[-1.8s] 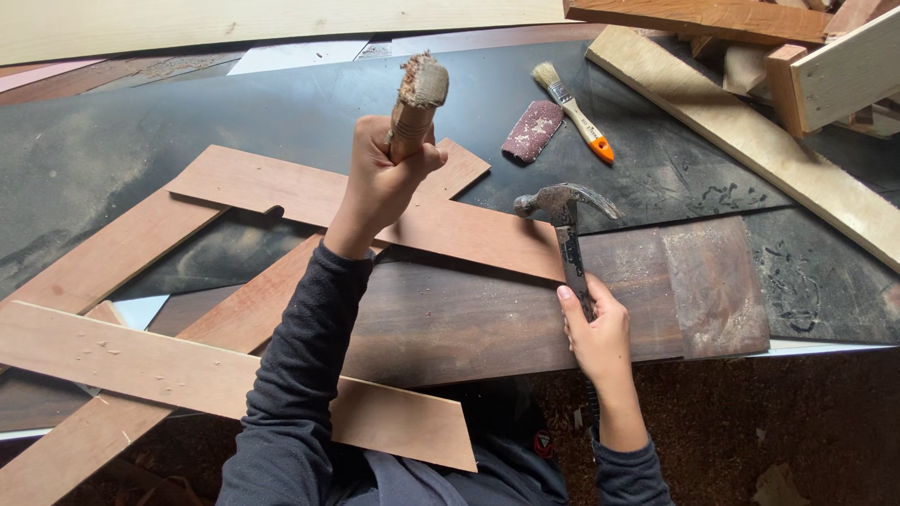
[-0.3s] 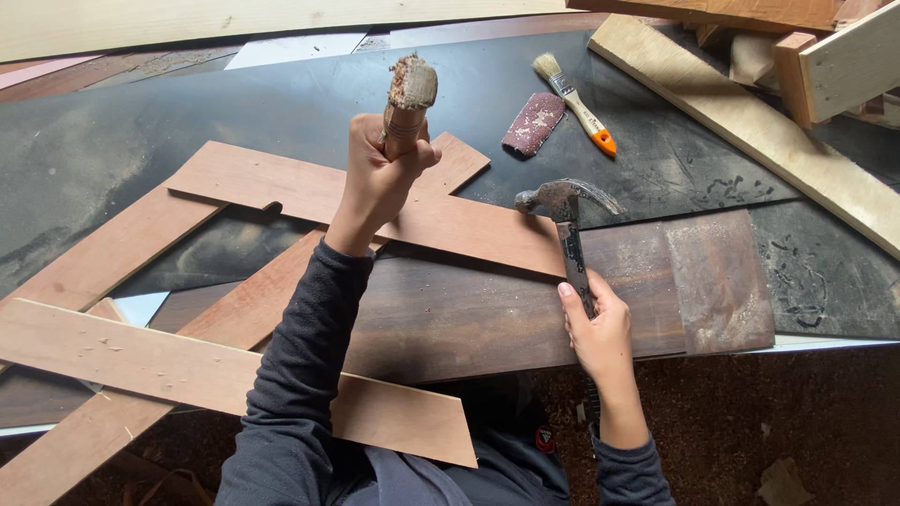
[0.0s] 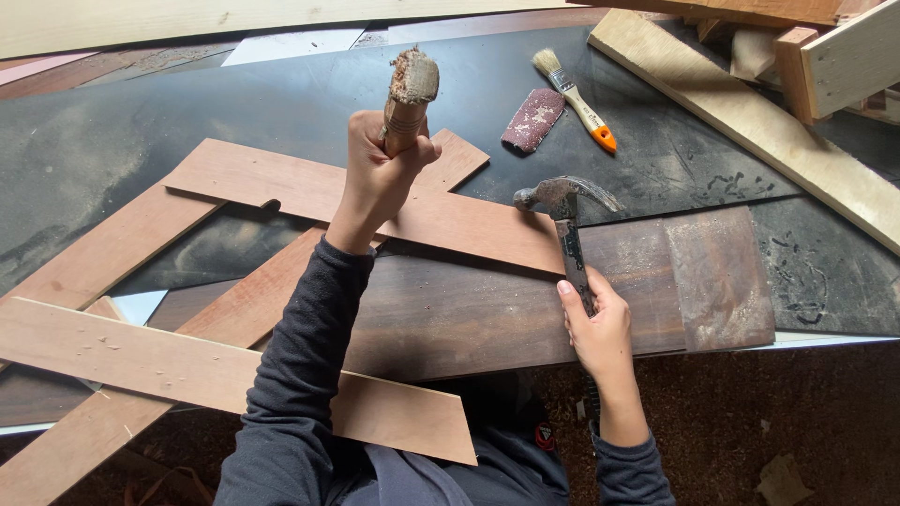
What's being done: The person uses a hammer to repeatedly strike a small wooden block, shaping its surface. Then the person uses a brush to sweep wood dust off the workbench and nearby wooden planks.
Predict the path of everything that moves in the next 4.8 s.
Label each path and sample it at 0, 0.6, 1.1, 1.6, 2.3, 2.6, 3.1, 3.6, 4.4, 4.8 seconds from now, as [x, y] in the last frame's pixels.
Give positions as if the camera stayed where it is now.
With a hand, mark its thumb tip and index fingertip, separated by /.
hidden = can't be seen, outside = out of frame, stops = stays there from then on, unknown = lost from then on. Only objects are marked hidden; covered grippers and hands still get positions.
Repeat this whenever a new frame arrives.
claw hammer with black handle: [572, 250] [571, 252] [574, 250] [574, 252] [571, 254] [555, 253] [554, 251] [570, 252] [563, 254] [561, 256]
chisel with worn wooden handle: [399, 129] [379, 163] [342, 230] [351, 233] [372, 233] [378, 221] [404, 212] [399, 182] [401, 179] [382, 184]
left hand: [432, 143]/[410, 164] [425, 159]/[404, 186] [395, 217]/[367, 238] [397, 215]/[376, 238] [414, 212]/[389, 239] [419, 207]/[400, 233] [440, 205]/[432, 219] [442, 181]/[414, 202] [436, 174]/[412, 200] [423, 173]/[395, 205]
right hand: [560, 283]/[563, 268] [561, 286]/[564, 270] [561, 285]/[566, 267] [561, 286]/[567, 268] [558, 291]/[562, 271] [546, 295]/[549, 275] [548, 301]/[546, 265] [566, 304]/[558, 267] [560, 309]/[553, 273] [559, 311]/[552, 275]

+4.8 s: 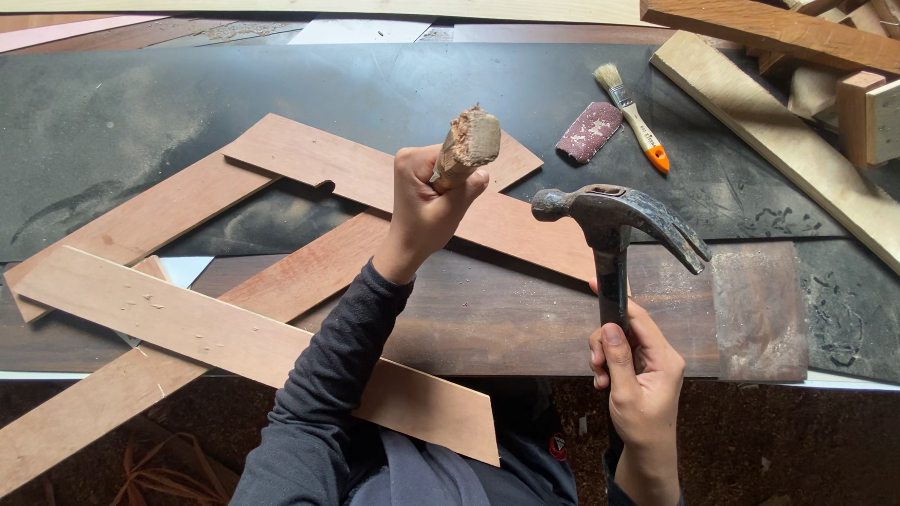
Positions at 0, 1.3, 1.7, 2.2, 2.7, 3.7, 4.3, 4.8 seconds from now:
claw hammer with black handle: [612, 270] [613, 275] [618, 277] [631, 289] [667, 289] [662, 285] stops
chisel with worn wooden handle: [444, 176] [458, 173] [428, 191] [535, 290] [572, 284] [564, 278] stops
left hand: [486, 170]/[453, 198] [494, 174]/[459, 199] [459, 179]/[445, 205] [546, 288]/[530, 282] [578, 293]/[566, 279] [572, 283]/[559, 272] stops
right hand: [604, 324]/[599, 287] [608, 330]/[601, 292] [610, 331]/[605, 295] [619, 343]/[615, 308] [649, 339]/[640, 327] [645, 335]/[641, 316] stops

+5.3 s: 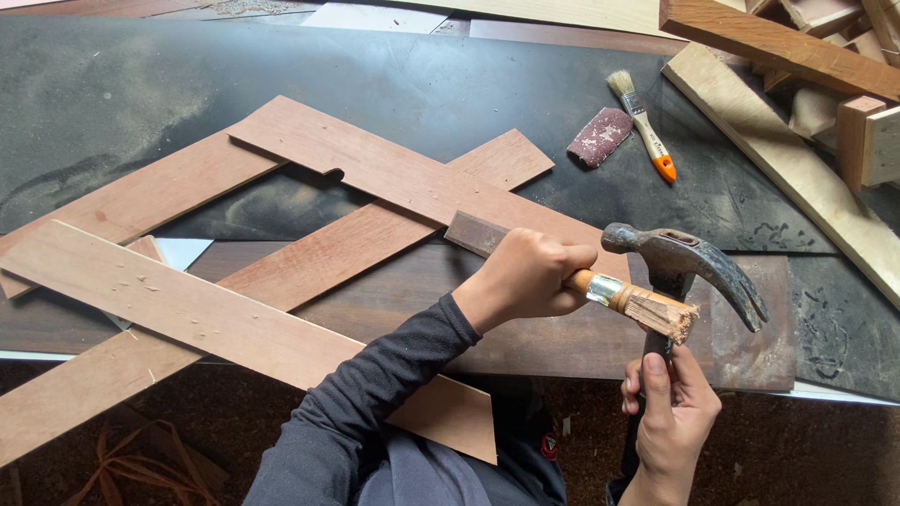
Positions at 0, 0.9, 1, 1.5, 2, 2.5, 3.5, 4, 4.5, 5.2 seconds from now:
claw hammer with black handle: [667, 295] [748, 363] [748, 371] [744, 406] [730, 412] [716, 397] [719, 388] [734, 400] [708, 378] [787, 416]
chisel with worn wooden handle: [575, 280] [567, 268] [567, 269] [561, 271] [554, 274] [549, 270] [540, 256] [541, 260] [541, 258] [533, 258]
left hand: [580, 281]/[566, 274] [582, 277]/[560, 272] [580, 277]/[558, 273] [591, 284]/[569, 281] [585, 286]/[578, 280] [577, 283]/[566, 285] [568, 275]/[583, 260] [566, 275]/[584, 257] [565, 273]/[582, 256] [562, 271]/[571, 260]
right hand: [650, 351]/[641, 338] [715, 392]/[696, 351] [721, 404]/[702, 358] [723, 441]/[705, 393] [709, 448]/[686, 399] [715, 456]/[686, 394] [709, 443]/[677, 384] [700, 439]/[670, 381] [702, 436]/[671, 375] [749, 464]/[707, 391]

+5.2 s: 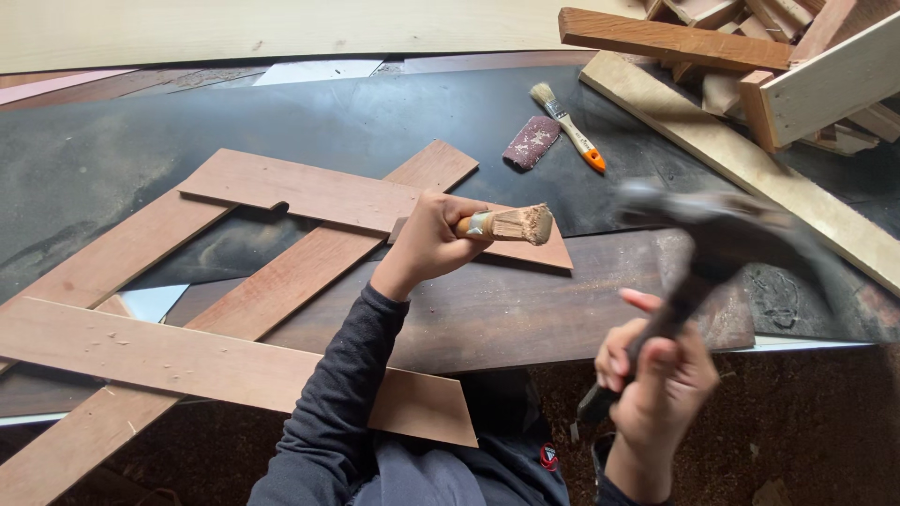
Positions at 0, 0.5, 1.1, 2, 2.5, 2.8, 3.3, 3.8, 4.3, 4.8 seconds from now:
claw hammer with black handle: [685, 298] [642, 289] [627, 297] [586, 296] [581, 296] [581, 297] [578, 296] [579, 277] [736, 284] [582, 266]
chisel with worn wooden handle: [465, 226] [452, 217] [408, 178] [379, 198] [386, 199] [385, 199] [388, 195] [408, 205] [416, 211] [427, 213]
left hand: [493, 232]/[500, 222] [477, 226]/[484, 215] [445, 183]/[415, 203] [418, 196]/[394, 218] [424, 196]/[409, 216] [422, 194]/[403, 216] [425, 194]/[401, 217] [443, 203]/[431, 216] [451, 208]/[448, 215] [459, 216]/[455, 219]
right hand: [659, 345]/[624, 301] [620, 325]/[595, 300] [614, 331]/[590, 309] [575, 328]/[561, 310] [572, 327]/[557, 310] [572, 328]/[558, 310] [569, 329]/[555, 311] [563, 310]/[545, 283] [656, 320]/[630, 275] [575, 306]/[559, 276]

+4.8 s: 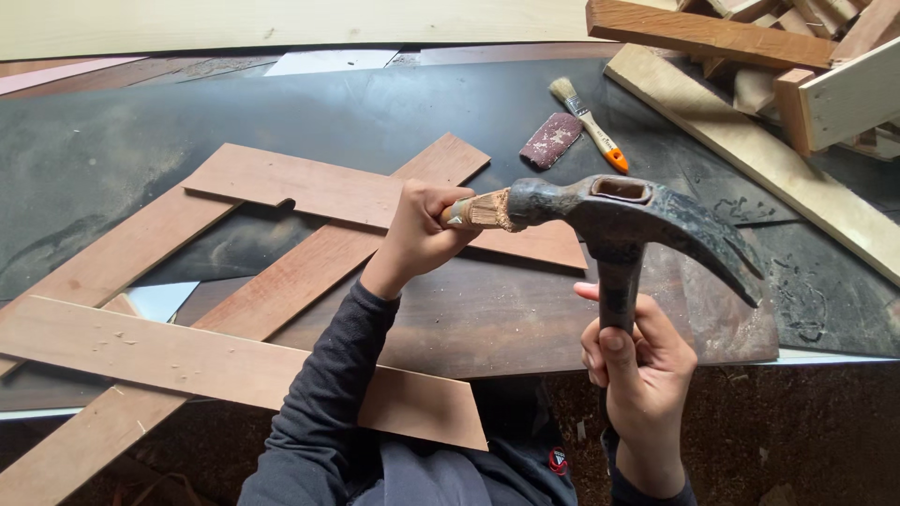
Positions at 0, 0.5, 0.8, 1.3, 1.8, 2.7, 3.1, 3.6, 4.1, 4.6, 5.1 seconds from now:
claw hammer with black handle: [619, 284] [819, 336] [639, 270] [635, 290] [632, 289] [623, 295] [599, 293] [592, 260] [599, 253] [658, 253] [659, 271]
chisel with worn wooden handle: [451, 216] [462, 217] [461, 219] [424, 178] [362, 180] [385, 193] [395, 182] [430, 199] [437, 204] stops
left hand: [485, 221]/[481, 223] [493, 225]/[487, 228] [487, 219]/[482, 223] [460, 190]/[438, 206] [409, 184]/[387, 202] [423, 190]/[391, 220] [429, 182]/[408, 208] [464, 198]/[448, 215] [468, 199]/[454, 213] [469, 202]/[460, 212] [471, 203]/[466, 210]
right hand: [611, 328]/[592, 291] [734, 380]/[700, 322] [632, 316]/[613, 283] [628, 328]/[608, 293] [623, 326]/[604, 298] [616, 332]/[600, 303] [594, 328]/[578, 296] [592, 305]/[579, 266] [617, 304]/[602, 259] [647, 298]/[626, 264] [637, 318]/[617, 280]

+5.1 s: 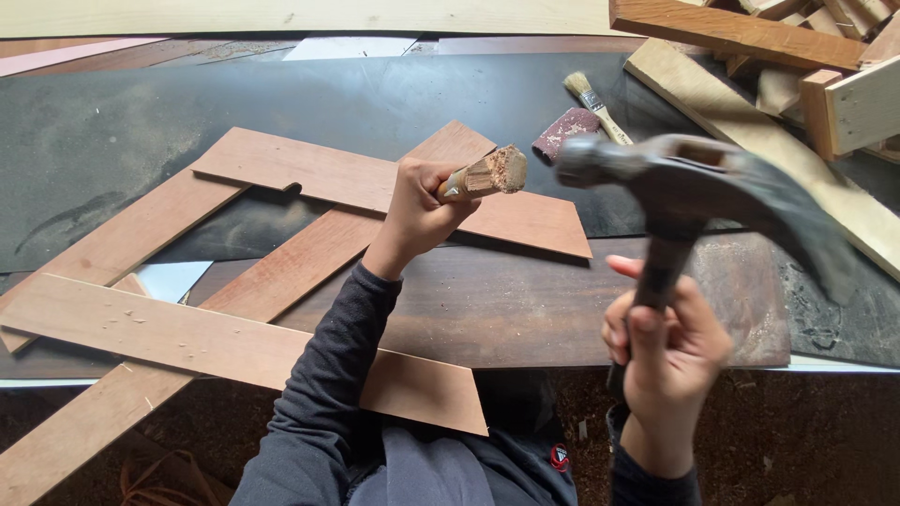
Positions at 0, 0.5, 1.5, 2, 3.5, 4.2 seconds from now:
claw hammer with black handle: [665, 260] outside [676, 279] [599, 268] [591, 282] [577, 288]
chisel with worn wooden handle: [449, 191] [451, 190] [457, 198] [434, 189] [414, 184] [392, 178]
left hand: [480, 194]/[474, 200] [481, 195]/[474, 205] [487, 203]/[485, 205] [470, 193]/[443, 212] [452, 187]/[418, 206] [434, 173]/[404, 194]
right hand: [642, 306]/[624, 270] [810, 412]/[761, 309] [663, 343]/[641, 295] [592, 322]/[578, 298] [587, 321]/[572, 305] [574, 327]/[563, 312]

